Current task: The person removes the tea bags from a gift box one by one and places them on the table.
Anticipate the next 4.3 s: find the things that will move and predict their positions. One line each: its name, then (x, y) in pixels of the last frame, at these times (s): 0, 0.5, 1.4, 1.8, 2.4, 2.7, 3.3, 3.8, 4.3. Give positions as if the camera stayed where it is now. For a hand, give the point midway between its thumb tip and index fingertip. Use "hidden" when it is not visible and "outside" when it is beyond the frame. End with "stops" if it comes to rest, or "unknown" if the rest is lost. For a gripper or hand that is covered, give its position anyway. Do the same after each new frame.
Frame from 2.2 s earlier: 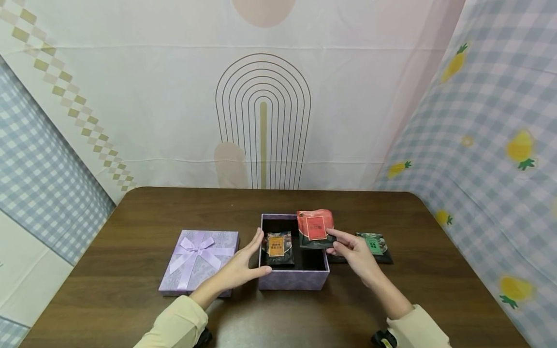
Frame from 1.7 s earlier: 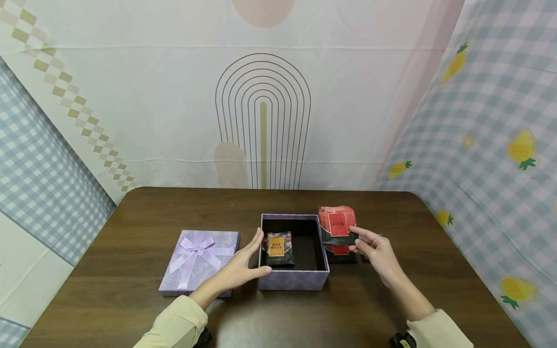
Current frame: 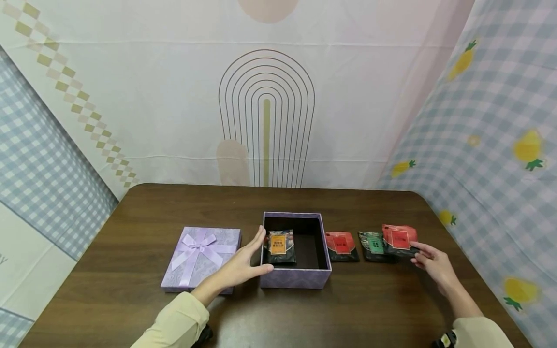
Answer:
red and black tea bag: (400, 241) (411, 249) stops
right hand: (411, 247) (429, 255) (425, 248) (409, 237) (376, 230) (364, 229) (335, 226) (310, 232) (291, 237)

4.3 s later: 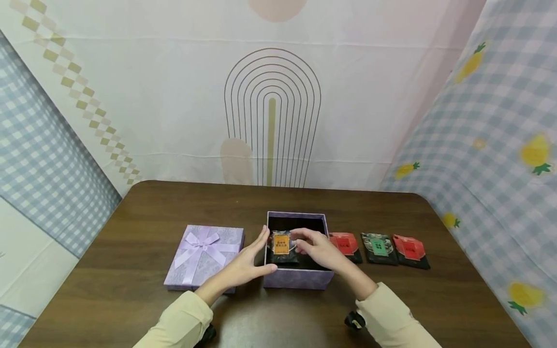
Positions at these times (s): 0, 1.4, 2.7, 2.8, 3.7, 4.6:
black tea bag with orange label: (282, 246) (280, 245) (285, 237) (286, 236) (296, 232) (306, 234)
right hand: (294, 238) (290, 245) (297, 241) (299, 240) (310, 236) (320, 239)

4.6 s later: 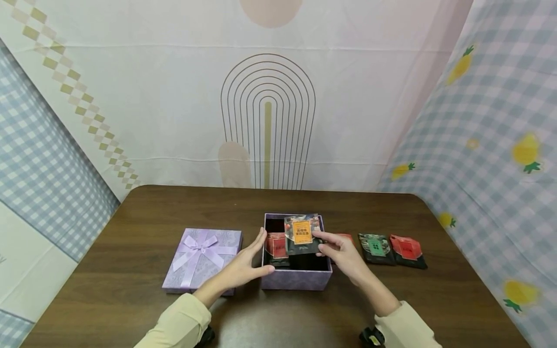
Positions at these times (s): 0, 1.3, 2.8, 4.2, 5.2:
black tea bag with orange label: (303, 235) (318, 237) (351, 276) (345, 289) (345, 289)
right hand: (318, 239) (332, 243) (364, 281) (354, 265) (305, 239)

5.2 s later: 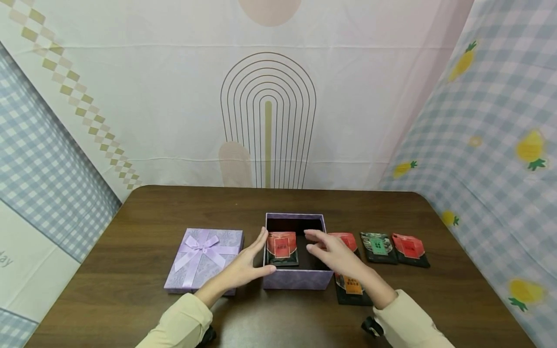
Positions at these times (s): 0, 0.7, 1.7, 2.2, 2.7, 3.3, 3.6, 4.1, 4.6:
red and black tea bag: (282, 248) (281, 248) (281, 245) (279, 244) (279, 241) (288, 234) (297, 234) (307, 236) (316, 238)
right hand: (307, 239) (290, 250) (289, 249) (285, 249) (285, 244) (301, 239) (311, 239) (321, 242) (331, 244)

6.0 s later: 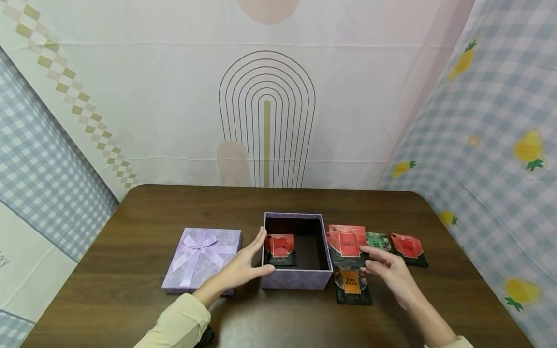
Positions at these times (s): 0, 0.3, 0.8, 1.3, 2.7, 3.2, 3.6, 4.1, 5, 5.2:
red and black tea bag: (348, 246) (359, 251) (372, 268) (393, 282) stops
right hand: (365, 253) (373, 259) (388, 274) (412, 290) (382, 268) (331, 246) (310, 243) (291, 241) (285, 253) (285, 247)

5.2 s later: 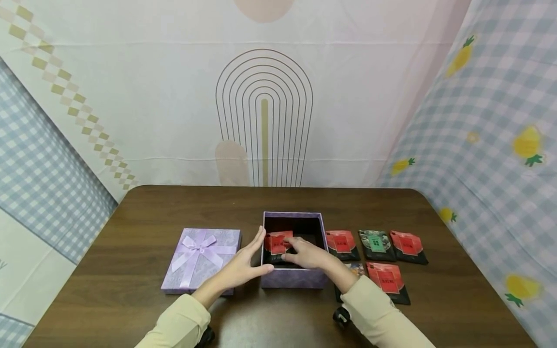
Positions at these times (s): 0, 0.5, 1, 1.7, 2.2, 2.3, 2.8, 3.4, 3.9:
red and black tea bag: (278, 246) (278, 241) (281, 236) (300, 236) (315, 237) (318, 238) (334, 242) (350, 246) (370, 252)
right hand: (284, 246) (281, 244) (290, 239) (315, 240) (331, 241) (334, 243) (350, 246) (365, 249) (387, 256)

